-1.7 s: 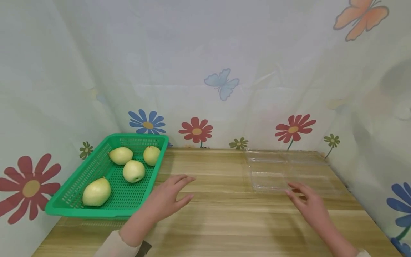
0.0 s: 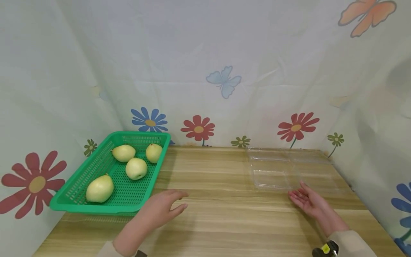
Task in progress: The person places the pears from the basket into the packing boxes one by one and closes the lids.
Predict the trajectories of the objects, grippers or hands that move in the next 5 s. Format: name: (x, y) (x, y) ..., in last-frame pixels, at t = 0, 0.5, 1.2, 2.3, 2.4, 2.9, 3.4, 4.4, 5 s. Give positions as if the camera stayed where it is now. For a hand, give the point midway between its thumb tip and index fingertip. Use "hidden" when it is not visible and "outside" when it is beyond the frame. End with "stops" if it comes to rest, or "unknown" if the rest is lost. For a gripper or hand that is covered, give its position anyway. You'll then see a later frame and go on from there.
clear plastic clamshell box: (272, 170) (272, 170) (270, 171) (261, 174) (260, 174) (251, 174) (243, 174) (227, 173) (222, 173)
right hand: (291, 182) (290, 183) (287, 187) (276, 190) (275, 190) (265, 190) (256, 189) (239, 188) (235, 188)

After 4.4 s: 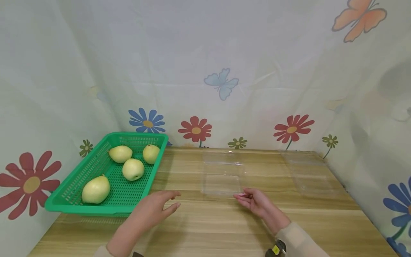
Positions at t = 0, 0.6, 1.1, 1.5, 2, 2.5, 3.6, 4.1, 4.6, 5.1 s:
left hand: (177, 199) (177, 197) (174, 185) (169, 178) (160, 168) (152, 159) (140, 149) (136, 154) (134, 157) (135, 159)

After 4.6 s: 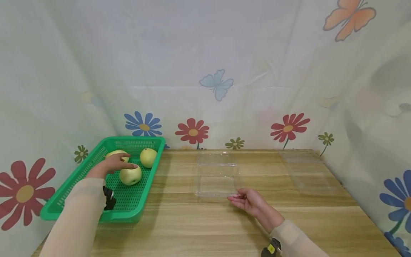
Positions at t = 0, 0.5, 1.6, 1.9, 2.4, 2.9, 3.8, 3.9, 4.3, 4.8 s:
pale yellow pear: (130, 174) (130, 174) (131, 173) (130, 174) (131, 174) (131, 173) (133, 163) (133, 162) (131, 155) (132, 150)
left hand: (131, 161) (132, 163) (133, 165) (133, 166) (134, 166) (134, 167) (134, 157) (134, 155) (134, 148) (133, 143)

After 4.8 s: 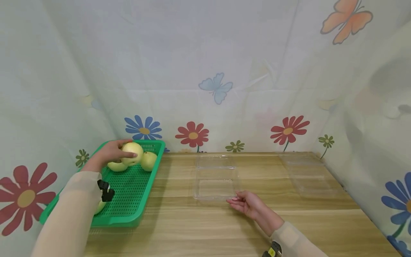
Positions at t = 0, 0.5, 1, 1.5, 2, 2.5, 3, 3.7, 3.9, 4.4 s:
pale yellow pear: (132, 153) (133, 151) (135, 149) (138, 144) (145, 142) (154, 140) (165, 141) (183, 142) (188, 145) (196, 148)
left hand: (133, 147) (135, 144) (136, 142) (139, 137) (146, 135) (155, 134) (165, 135) (182, 138) (186, 140) (195, 143)

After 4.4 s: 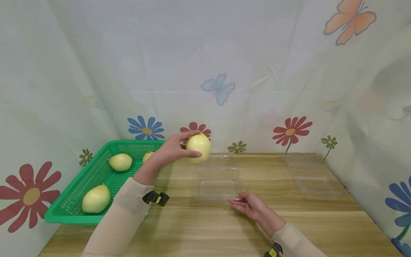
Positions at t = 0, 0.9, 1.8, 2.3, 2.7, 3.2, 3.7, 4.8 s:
pale yellow pear: (198, 148) (213, 155) (222, 168) (224, 174) (224, 178) (227, 182) stops
left hand: (197, 143) (211, 149) (220, 162) (222, 168) (222, 172) (226, 176) (226, 178) (228, 179)

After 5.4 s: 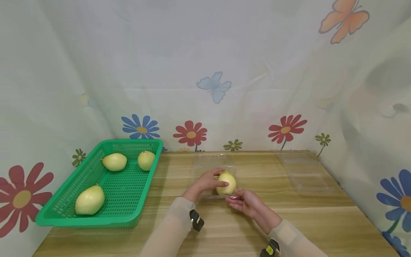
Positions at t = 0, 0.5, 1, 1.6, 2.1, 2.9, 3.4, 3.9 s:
left hand: (222, 175) (216, 168) (215, 170) (209, 176) (194, 177) (165, 144) (151, 131) unknown

